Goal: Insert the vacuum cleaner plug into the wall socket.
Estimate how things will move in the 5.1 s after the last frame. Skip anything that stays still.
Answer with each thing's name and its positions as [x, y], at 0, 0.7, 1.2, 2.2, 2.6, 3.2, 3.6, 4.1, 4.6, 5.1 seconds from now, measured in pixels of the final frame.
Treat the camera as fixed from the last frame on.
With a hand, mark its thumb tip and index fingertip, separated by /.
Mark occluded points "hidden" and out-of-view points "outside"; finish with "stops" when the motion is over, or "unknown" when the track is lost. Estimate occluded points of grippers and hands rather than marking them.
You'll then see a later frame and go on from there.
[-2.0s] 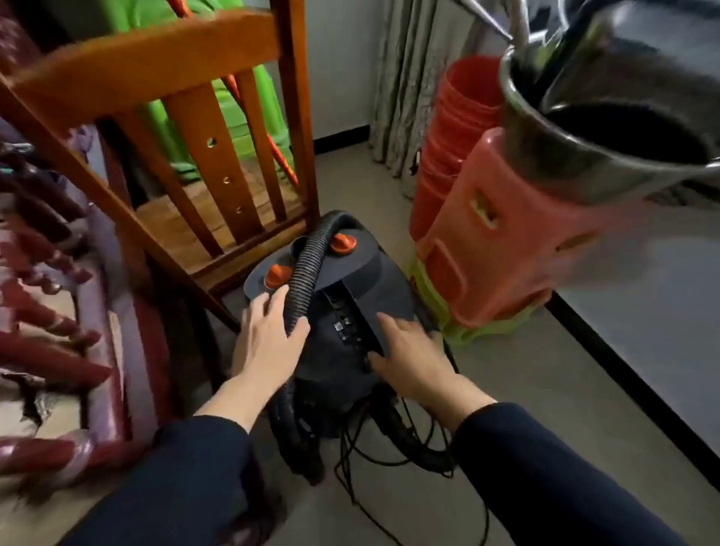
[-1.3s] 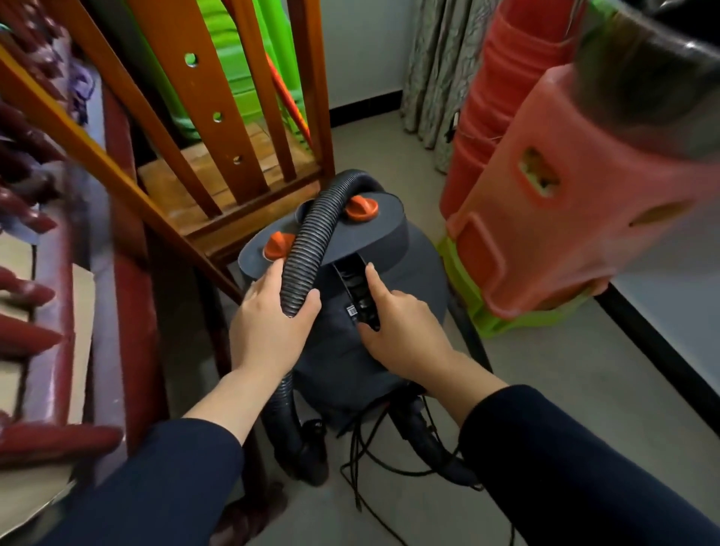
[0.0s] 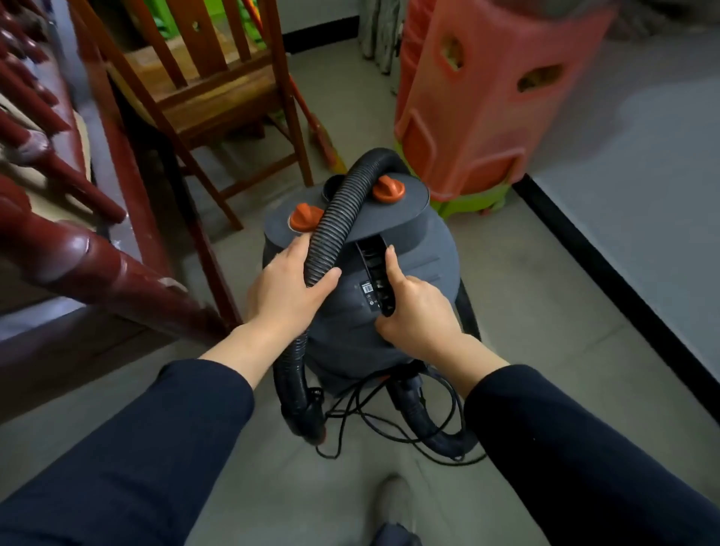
gray canister vacuum cleaner: [360, 276] [337, 411] [321, 419] [367, 354] [373, 353] [350, 347] [343, 347] [344, 349] [346, 355] [346, 355]
black power cord with plug: [377, 422] [377, 422] [377, 422] [377, 422] [377, 422] [514, 390] [528, 360] [717, 443] outside outside
black vacuum hose with orange-collared nozzle: [326, 242] [303, 365] [280, 388] [334, 370] [325, 366] [302, 374] stops
left hand: [335, 263]/[312, 230] [304, 449]/[265, 389] [284, 487]/[243, 436] [411, 437]/[335, 400] [438, 424]/[373, 378] [453, 368]/[428, 332] [450, 368]/[428, 332] [448, 369]/[427, 333] [562, 429]/[550, 372] outside
right hand: [385, 311]/[391, 237] [375, 473]/[368, 381] [363, 498]/[348, 407] [449, 357]/[395, 307] [527, 345]/[519, 323] [479, 340]/[472, 350] [479, 335]/[487, 339] [651, 398]/[674, 405] outside outside

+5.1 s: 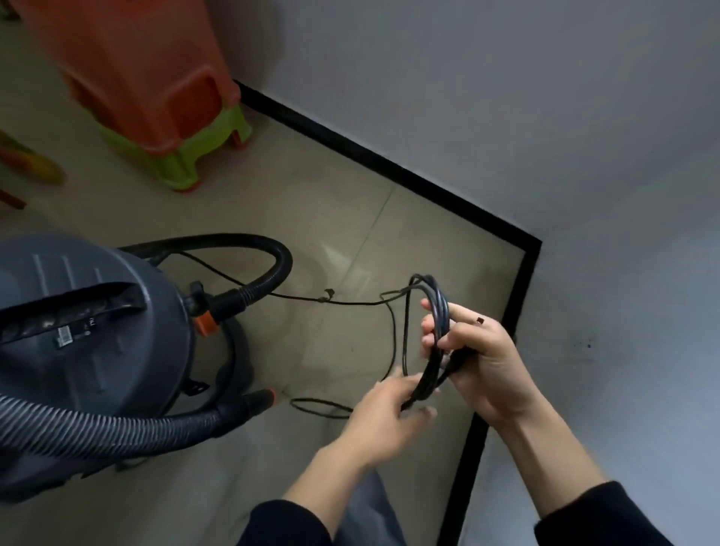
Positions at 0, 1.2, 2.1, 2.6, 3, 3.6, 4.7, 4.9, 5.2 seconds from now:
black power cord with plug: [430, 332] outside hidden hidden outside [699, 294] [542, 323] [546, 323] [545, 328]
left hand: [430, 410]/[440, 383] outside outside outside outside [619, 278]/[596, 293] [525, 304]/[521, 310] stops
right hand: [442, 345]/[417, 312] outside unknown

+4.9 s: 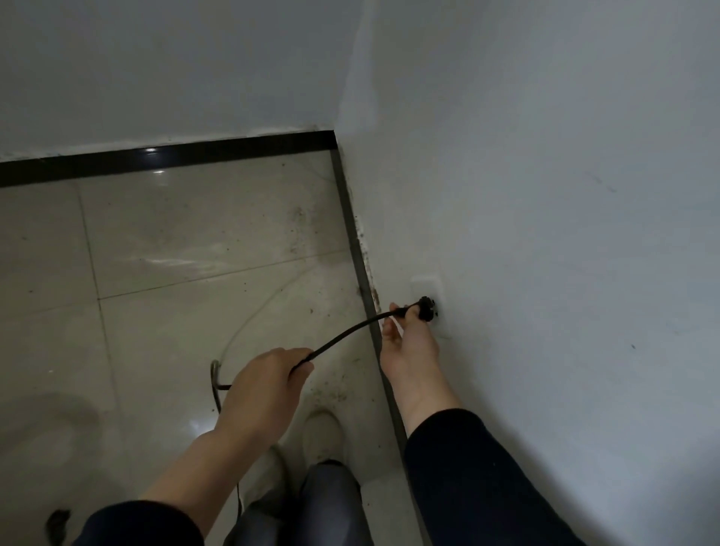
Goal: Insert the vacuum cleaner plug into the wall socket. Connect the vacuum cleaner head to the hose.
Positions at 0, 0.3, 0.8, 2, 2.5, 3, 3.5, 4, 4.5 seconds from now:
left hand: [309, 353]/[313, 357] [308, 353]/[317, 348] [304, 371]/[307, 352] unknown
right hand: [406, 308]/[397, 308] [410, 311]/[402, 317] [415, 308]/[405, 314] outside unknown

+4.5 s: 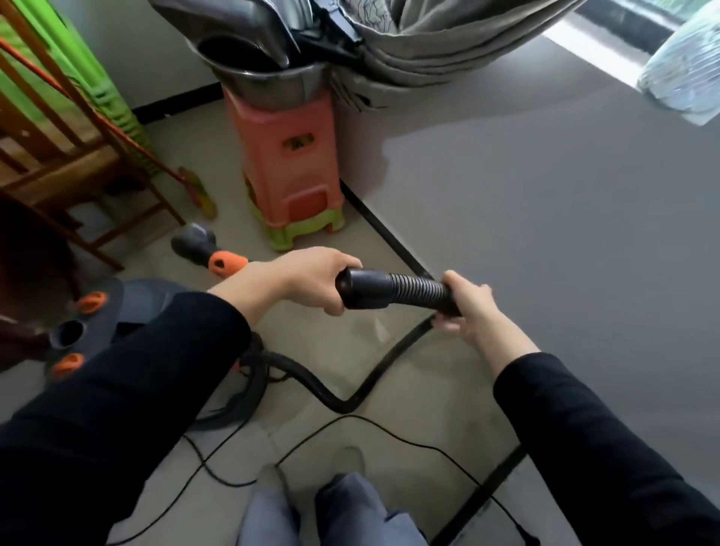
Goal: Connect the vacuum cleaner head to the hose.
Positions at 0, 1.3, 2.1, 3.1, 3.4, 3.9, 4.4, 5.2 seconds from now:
gray canister vacuum cleaner: [124, 321] [124, 321] [142, 349] [94, 421] [103, 418] stops
black vacuum hose with orange-collared nozzle: [360, 287] [259, 268] [181, 307] [104, 350] [118, 346] [157, 329] [256, 312] [399, 281]
left hand: [336, 309]/[352, 290] [243, 276]/[243, 237] [164, 344]/[162, 320] [78, 450]/[81, 419] [13, 389]/[8, 375] [1, 378]/[10, 387] [193, 329]/[192, 331] [400, 273]/[401, 279]
right hand: [438, 280]/[456, 288] [282, 306]/[301, 286] [203, 334]/[216, 317] [128, 380]/[145, 358] [145, 376]/[159, 356] [180, 362]/[194, 346] [267, 348]/[287, 337] [400, 313]/[410, 308]

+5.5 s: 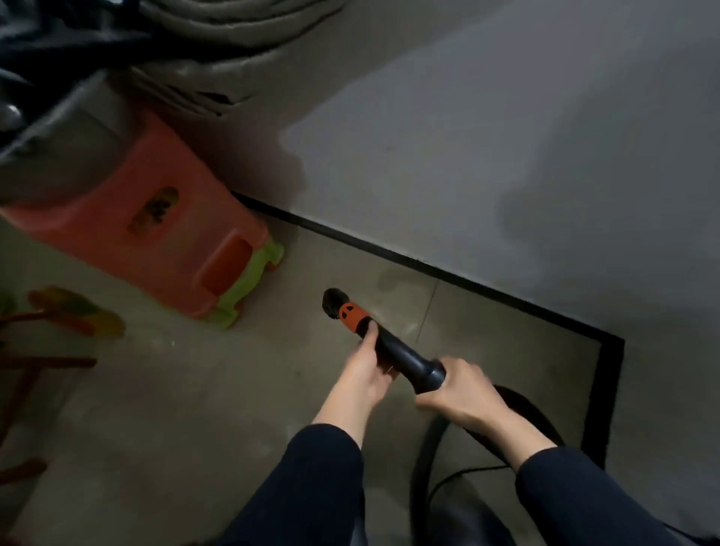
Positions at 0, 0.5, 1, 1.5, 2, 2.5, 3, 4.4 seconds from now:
black vacuum hose with orange-collared nozzle: [396, 351] [358, 322] [350, 287] [302, 340] [274, 427] [266, 497] outside outside
left hand: [379, 319]/[384, 337] [336, 293]/[344, 301] [338, 247]/[343, 256] [330, 297]/[330, 320] [319, 389]/[310, 400] [319, 485]/[314, 476] [303, 544]/[290, 537] outside
right hand: [415, 401]/[423, 379] [408, 366]/[416, 352] [382, 379]/[385, 373] [229, 447]/[232, 448] [212, 529]/[219, 530] outside outside outside

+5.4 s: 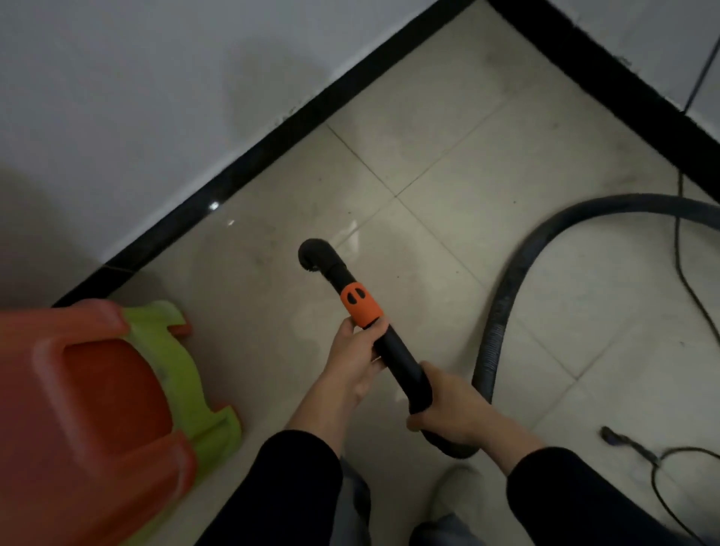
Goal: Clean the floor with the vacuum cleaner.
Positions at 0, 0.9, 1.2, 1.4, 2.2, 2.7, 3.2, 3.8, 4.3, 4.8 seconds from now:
black vacuum hose with orange-collared nozzle: [396, 355] [356, 332] [350, 339] [346, 345] [314, 367] [318, 365] [332, 365] [368, 351] [371, 340] [352, 325]
left hand: [388, 321]/[379, 315] [339, 302]/[337, 302] [332, 311]/[330, 311] [326, 320]/[323, 319] [279, 346]/[282, 352] [285, 342]/[286, 349] [304, 341]/[299, 346] [346, 327]/[340, 330] [351, 311]/[344, 315] [330, 296]/[329, 301]
right hand: [407, 418]/[412, 389] [366, 365]/[372, 353] [360, 370]/[365, 358] [359, 375]/[362, 364] [338, 393]/[337, 376] [331, 388]/[331, 370] [335, 389]/[345, 371] [374, 381]/[379, 364] [374, 367]/[382, 354] [353, 352]/[361, 340]

